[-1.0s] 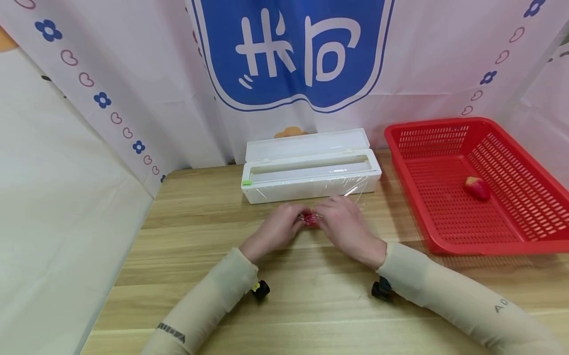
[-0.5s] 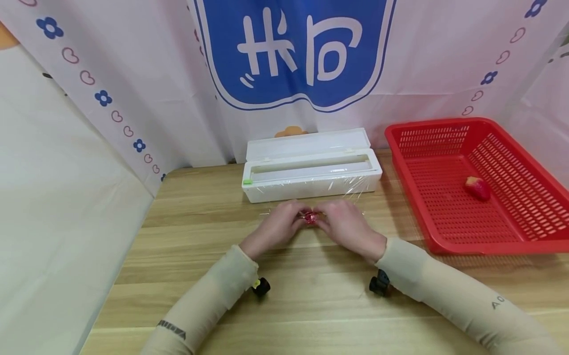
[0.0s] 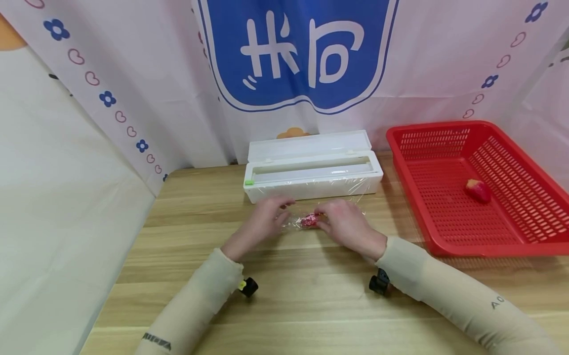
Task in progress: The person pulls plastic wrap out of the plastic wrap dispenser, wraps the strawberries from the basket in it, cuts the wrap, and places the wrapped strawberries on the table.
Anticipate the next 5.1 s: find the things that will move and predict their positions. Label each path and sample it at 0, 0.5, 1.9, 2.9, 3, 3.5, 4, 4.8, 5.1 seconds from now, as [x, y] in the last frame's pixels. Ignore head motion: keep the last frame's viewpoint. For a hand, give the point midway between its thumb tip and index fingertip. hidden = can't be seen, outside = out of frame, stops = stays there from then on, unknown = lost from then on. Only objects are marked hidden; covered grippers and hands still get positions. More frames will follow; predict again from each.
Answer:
sheet of clear plastic wrap: [309, 211] [307, 213] [290, 217] stops
green slide cutter: [249, 182] [249, 182] [249, 182] [252, 182] [251, 182] [259, 182] [267, 182] [341, 174] [352, 174]
left hand: [286, 208] [248, 191] [246, 193] stops
right hand: [307, 220] [306, 220] [300, 211] [243, 183] [242, 182] [240, 182] [261, 180] [332, 173] [346, 173]

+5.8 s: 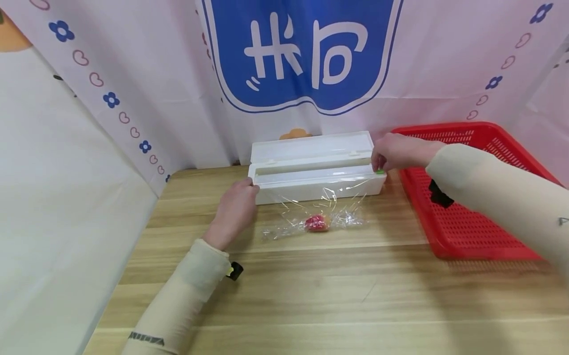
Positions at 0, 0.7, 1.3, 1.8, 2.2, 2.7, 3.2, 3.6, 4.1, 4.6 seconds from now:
red strawberry: [317, 223] [317, 223] [316, 223] [316, 233] [319, 239] [320, 244] [323, 245] [326, 245] stops
sheet of clear plastic wrap: [317, 214] [317, 214] [311, 214] [310, 221] [316, 228] [320, 230] [322, 231] [324, 235] stops
left hand: [244, 197] [244, 196] [246, 193] [245, 191] [292, 230] [308, 251] [309, 245] stops
right hand: [372, 172] [335, 205] [308, 225] [309, 233] [311, 242] [312, 244] [314, 244] [318, 242] stops

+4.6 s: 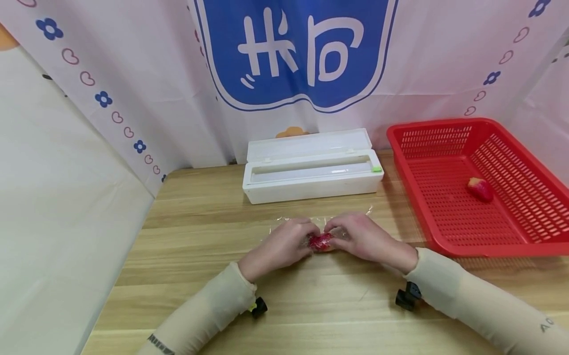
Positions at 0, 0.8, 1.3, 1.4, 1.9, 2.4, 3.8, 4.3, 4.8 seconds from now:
red strawberry: [322, 242] [321, 234] [320, 231] [320, 230] [320, 224] [321, 208] [303, 206] [306, 212] [305, 211]
sheet of clear plastic wrap: [321, 236] [324, 233] [321, 231] [322, 230] [319, 224] [318, 208] [322, 217] [323, 227] [323, 228]
left hand: [309, 244] [308, 232] [309, 233] [308, 232] [304, 221] [296, 207] [299, 201] [301, 206] [300, 206]
right hand: [316, 240] [317, 233] [316, 229] [315, 230] [313, 225] [313, 209] [319, 192] [307, 201] [308, 207]

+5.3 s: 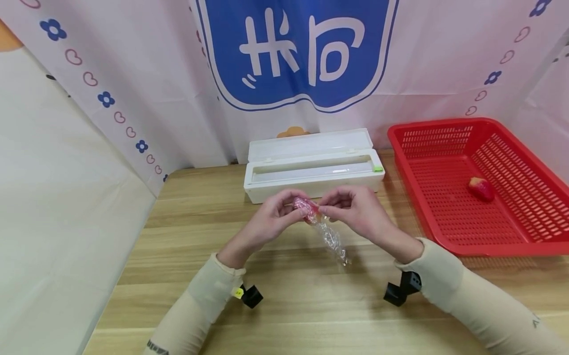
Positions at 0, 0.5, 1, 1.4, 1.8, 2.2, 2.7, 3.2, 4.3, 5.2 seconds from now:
red strawberry: [307, 209] [308, 207] [309, 205] [310, 206] [310, 209] [302, 203] [302, 198] [301, 201] [306, 211] [316, 215]
sheet of clear plastic wrap: [323, 225] [320, 224] [320, 228] [319, 231] [315, 236] [309, 231] [312, 226] [315, 215] [315, 214] [321, 217]
left hand: [301, 207] [304, 203] [304, 199] [307, 200] [315, 211] [304, 203] [301, 197] [301, 201] [312, 215] [315, 217]
right hand: [311, 209] [309, 206] [309, 212] [308, 213] [308, 217] [316, 213] [306, 219] [309, 221] [309, 215] [315, 204]

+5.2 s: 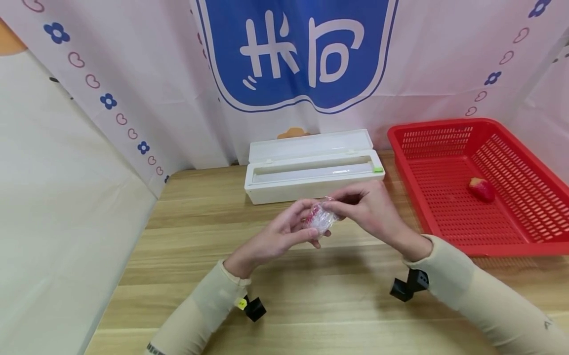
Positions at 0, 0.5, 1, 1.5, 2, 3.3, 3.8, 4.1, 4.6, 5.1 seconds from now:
sheet of clear plastic wrap: [321, 218] [317, 216] [317, 210] [319, 209] [318, 204] [317, 214] [315, 210] [312, 210] stops
left hand: [316, 217] [314, 217] [314, 210] [310, 208] [306, 201] [308, 202] [312, 205] [313, 207] [308, 203] [305, 203]

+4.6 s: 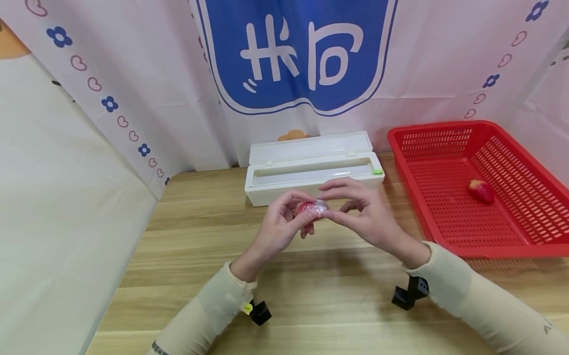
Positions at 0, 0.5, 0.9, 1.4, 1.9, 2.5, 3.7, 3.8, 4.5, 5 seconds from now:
red strawberry: [309, 210] [308, 211] [311, 206] [316, 209] [316, 214] [315, 217] [302, 211] [301, 210] [246, 202] [209, 211]
sheet of clear plastic wrap: [312, 210] [309, 211] [312, 206] [316, 209] [316, 215] [315, 219] [302, 213] [301, 212] [248, 203] [210, 213]
left hand: [308, 205] [305, 205] [307, 205] [306, 207] [306, 214] [306, 219] [295, 214] [293, 213] [238, 204] [198, 211]
right hand: [313, 208] [312, 214] [315, 204] [316, 203] [313, 210] [308, 218] [297, 215] [295, 212] [334, 182] [348, 190]

